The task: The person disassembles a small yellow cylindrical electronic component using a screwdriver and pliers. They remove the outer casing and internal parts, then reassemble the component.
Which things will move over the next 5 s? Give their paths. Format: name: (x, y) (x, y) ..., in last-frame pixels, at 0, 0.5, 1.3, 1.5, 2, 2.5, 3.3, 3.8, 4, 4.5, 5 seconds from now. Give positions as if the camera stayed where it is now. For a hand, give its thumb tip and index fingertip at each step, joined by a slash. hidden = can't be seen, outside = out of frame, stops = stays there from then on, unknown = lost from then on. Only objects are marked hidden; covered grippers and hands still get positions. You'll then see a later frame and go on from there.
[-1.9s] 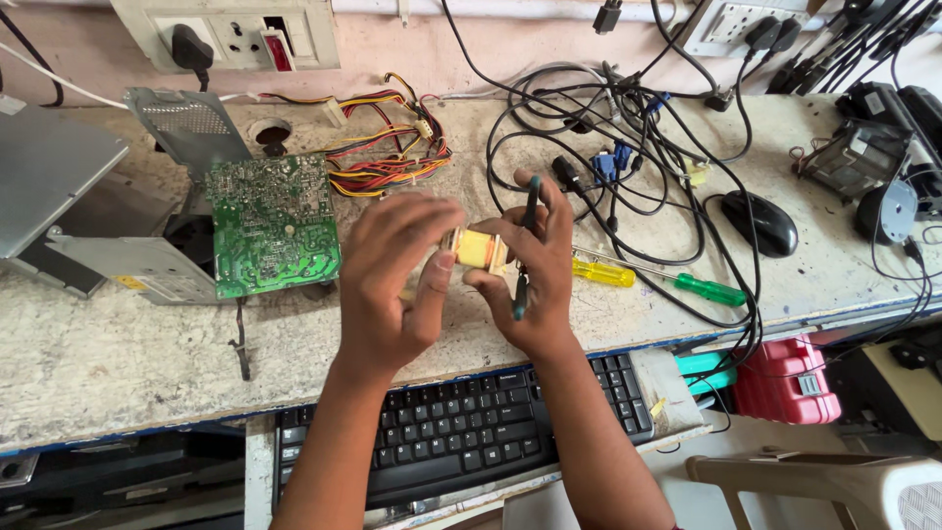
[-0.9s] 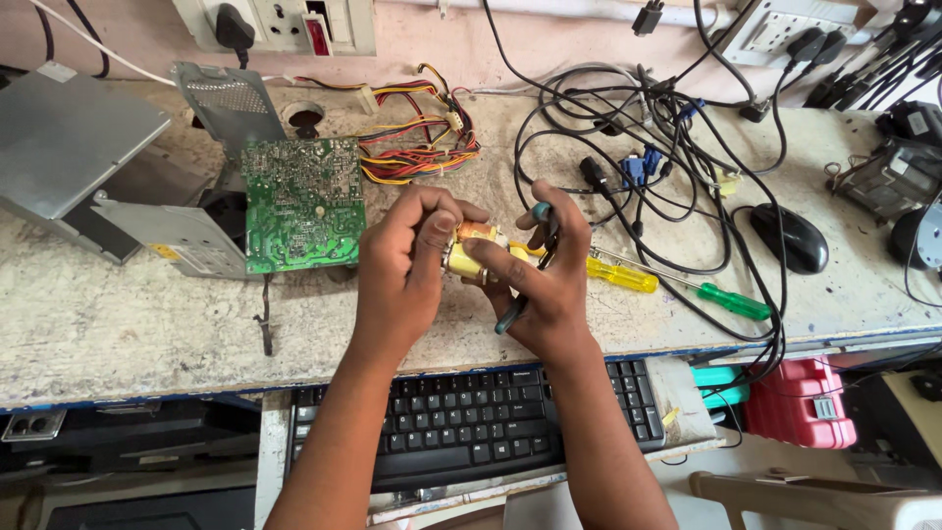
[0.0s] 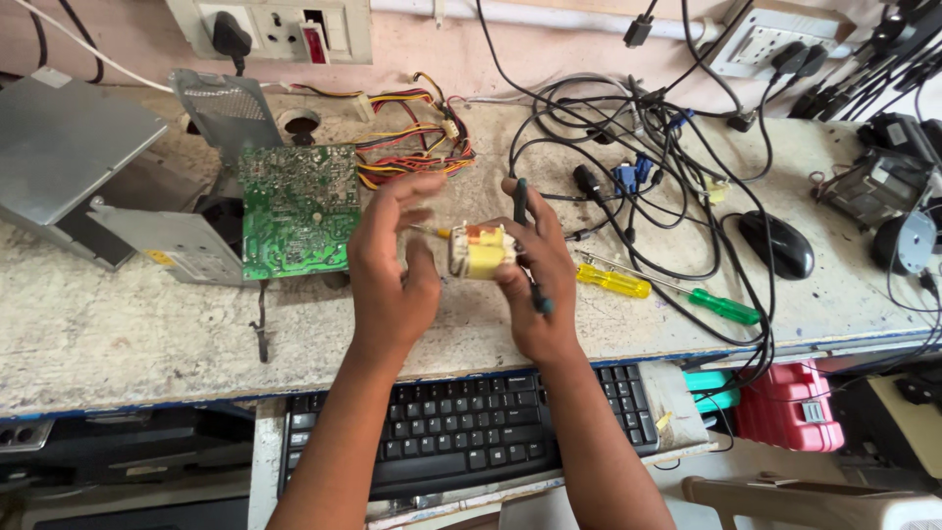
small yellow transformer: (481, 250) (494, 252) (485, 307) (490, 314) (499, 313) (494, 317) (489, 305) stops
teal-handled cutting pliers: (527, 253) (529, 247) (575, 283) (566, 297) (570, 298) (573, 284) (578, 320) (569, 303) (565, 306) (562, 289) (563, 297)
left hand: (414, 238)/(433, 183) (486, 273)/(495, 220) (426, 235)/(500, 301) (436, 246)/(507, 303) (446, 241)/(519, 296) (449, 238)/(510, 295) (423, 239)/(503, 293) (429, 239)/(506, 299) (426, 238)/(503, 304) (426, 236)/(502, 291) (424, 236)/(498, 295)
right hand: (499, 266)/(491, 220) (529, 242)/(493, 219) (675, 324)/(613, 196) (657, 387)/(603, 196) (648, 364)/(617, 225) (635, 246)/(617, 240) (645, 322)/(623, 291) (623, 313)/(603, 239) (624, 316)/(607, 246) (617, 287)/(604, 226) (615, 282)/(602, 248)

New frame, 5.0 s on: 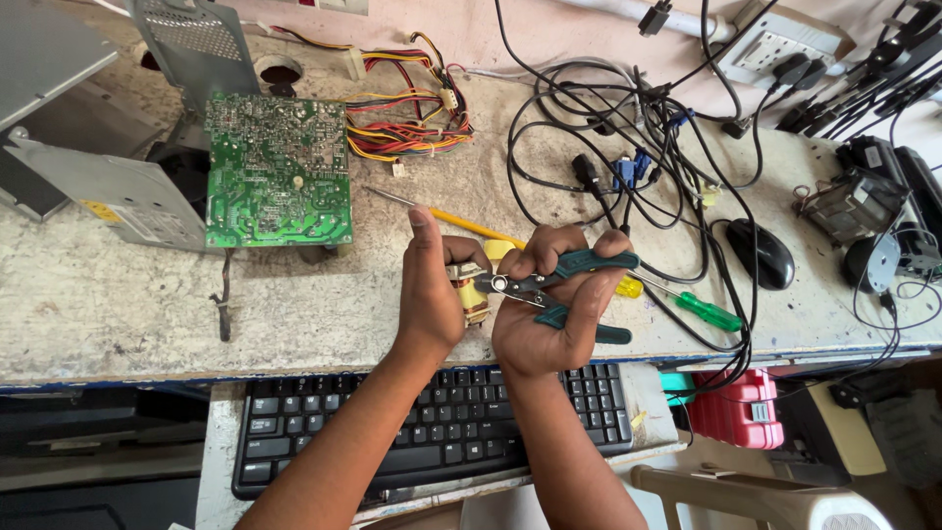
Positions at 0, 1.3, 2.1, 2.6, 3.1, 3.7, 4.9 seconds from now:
teal-handled cutting pliers: (553, 291) (560, 295) (570, 307) (567, 318) (579, 323) (574, 322) (592, 298)
left hand: (411, 215)/(481, 283) (412, 233)/(483, 292) (428, 242)/(487, 296) (436, 237)/(487, 301) (433, 231)/(485, 294) (431, 238)/(490, 301) (407, 231)/(483, 292)
right hand: (610, 281)/(597, 245) (626, 292)/(598, 246) (658, 340)/(608, 251) (627, 346)/(595, 275) (640, 328)/(575, 313) (646, 353)/(592, 278) (671, 315)/(590, 239)

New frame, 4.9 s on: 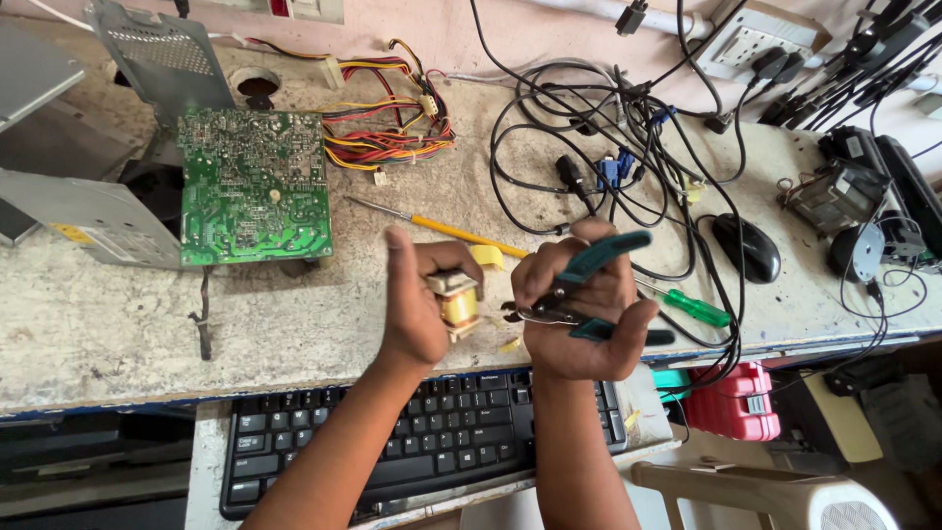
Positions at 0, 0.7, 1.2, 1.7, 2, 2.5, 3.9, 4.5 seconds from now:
small yellow transformer: (458, 305) (475, 328) (468, 327) (477, 324) (475, 320) (472, 321) stops
teal-handled cutting pliers: (580, 299) (565, 316) (558, 305) (541, 277) (547, 275) (555, 273) stops
left hand: (392, 239)/(473, 296) (442, 229)/(504, 309) (435, 215)/(501, 310) (444, 209)/(497, 300) (430, 209)/(507, 293) (428, 212)/(501, 298) (423, 212)/(489, 293) (419, 217)/(487, 292)
right hand: (658, 313)/(576, 240) (632, 345)/(534, 271) (651, 331)/(542, 258) (617, 283)/(497, 237) (644, 270)/(515, 267) (654, 262)/(529, 275) (625, 252)/(516, 258) (605, 248)/(532, 287)

